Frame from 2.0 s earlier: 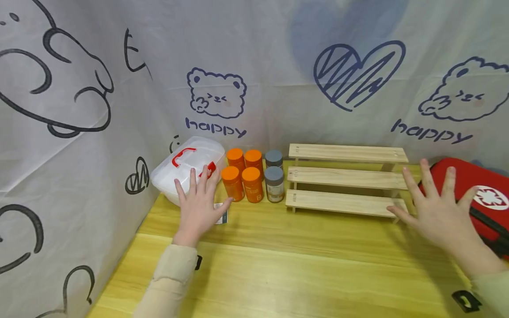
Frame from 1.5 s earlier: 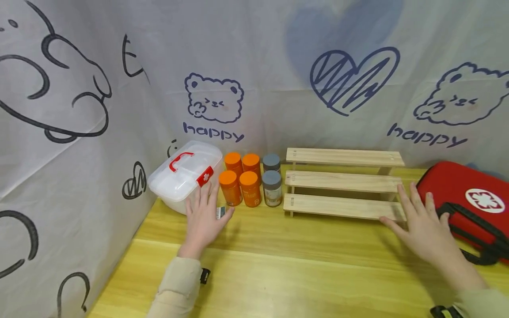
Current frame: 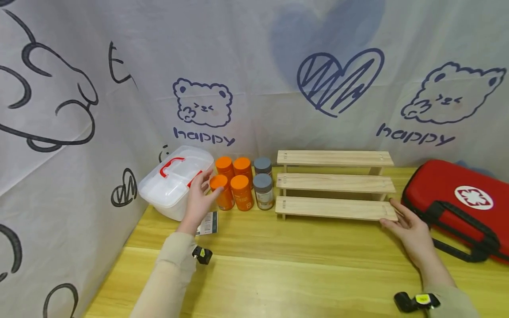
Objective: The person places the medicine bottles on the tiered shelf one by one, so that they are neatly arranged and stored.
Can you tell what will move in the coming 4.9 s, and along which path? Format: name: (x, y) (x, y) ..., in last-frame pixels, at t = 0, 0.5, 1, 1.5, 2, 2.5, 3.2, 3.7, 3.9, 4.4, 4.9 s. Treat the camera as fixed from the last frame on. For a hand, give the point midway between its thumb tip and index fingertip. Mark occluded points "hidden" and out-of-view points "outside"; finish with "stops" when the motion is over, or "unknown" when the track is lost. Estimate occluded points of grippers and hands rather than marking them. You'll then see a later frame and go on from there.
orange medicine bottle: (223, 193) (222, 192) (222, 193) (216, 181) (230, 162) (267, 153) (285, 141) stops
left hand: (218, 177) (221, 179) (222, 179) (217, 169) (231, 149) (269, 139) (285, 128) (282, 128) (276, 132) (258, 144) (237, 164)

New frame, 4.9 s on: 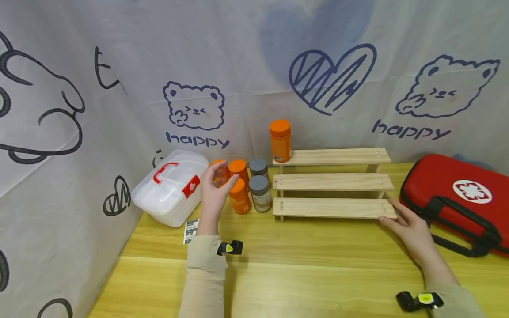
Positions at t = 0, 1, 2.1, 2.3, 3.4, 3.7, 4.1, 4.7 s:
orange medicine bottle: (239, 197) (238, 195) (235, 179) (245, 180) (316, 169) (324, 154) (326, 140) (323, 141)
left hand: (232, 166) (236, 184) (234, 169) (244, 168) (315, 154) (321, 139) (323, 126) (319, 128)

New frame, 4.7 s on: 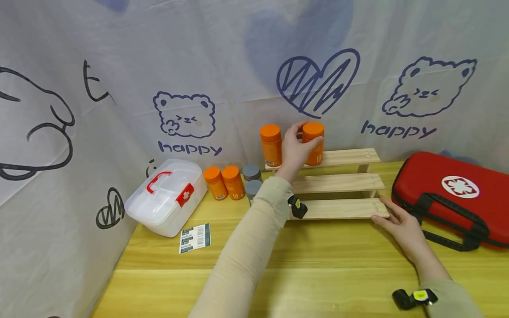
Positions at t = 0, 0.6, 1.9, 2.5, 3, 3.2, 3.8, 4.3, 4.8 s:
gray-capped medicine bottle: (253, 190) (253, 190) (255, 197) (256, 196) (252, 193) (250, 189) (284, 189) (324, 184) (361, 154)
left hand: (309, 131) (302, 146) (256, 183) (257, 184) (254, 180) (253, 176) (286, 175) (328, 170) (363, 139)

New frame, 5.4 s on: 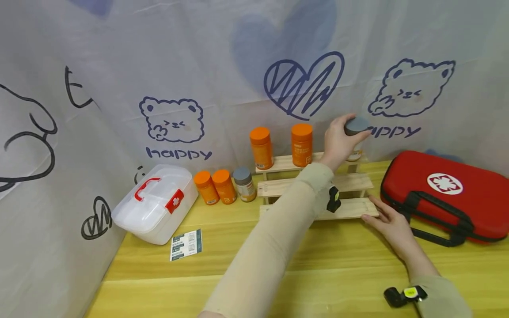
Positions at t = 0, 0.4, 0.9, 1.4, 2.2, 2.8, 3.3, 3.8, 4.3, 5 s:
orange medicine bottle: (206, 188) (206, 188) (206, 188) (206, 188) (205, 187) (206, 186) (206, 187) (205, 191) (219, 181) (257, 177)
left hand: (355, 124) (351, 124) (342, 152) (277, 169) (204, 174) (202, 176) (203, 178) (202, 179) (216, 171) (254, 165)

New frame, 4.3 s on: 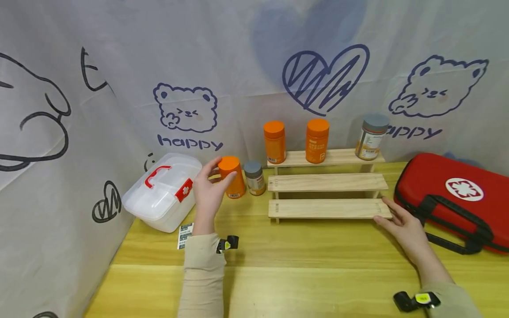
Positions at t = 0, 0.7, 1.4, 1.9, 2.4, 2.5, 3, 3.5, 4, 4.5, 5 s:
orange medicine bottle: (231, 174) (272, 172) (277, 169) stops
orange medicine bottle: (236, 190) (236, 190) (236, 190) (236, 190) (234, 178) (233, 178) (235, 179) (233, 176) (234, 169) (270, 177) (314, 181)
left hand: (228, 164) (268, 160) (268, 158) (241, 163) (232, 169) (231, 169) (231, 170) (229, 164) (229, 155) (266, 163) (310, 167)

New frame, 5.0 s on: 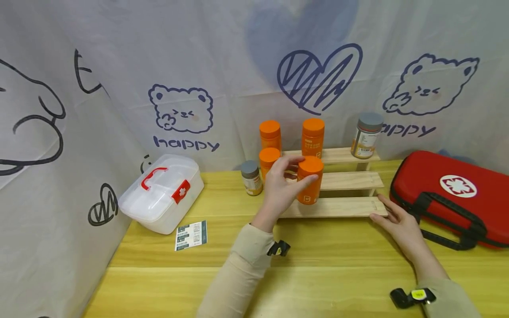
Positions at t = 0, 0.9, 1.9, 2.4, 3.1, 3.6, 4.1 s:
orange medicine bottle: (309, 180) (314, 168) stops
gray-capped medicine bottle: (252, 178) (252, 178) (252, 178) (252, 178) (250, 185) (256, 206) (308, 211)
left hand: (306, 166) (307, 158) (241, 163) (247, 165) (248, 174) (257, 192) (308, 199)

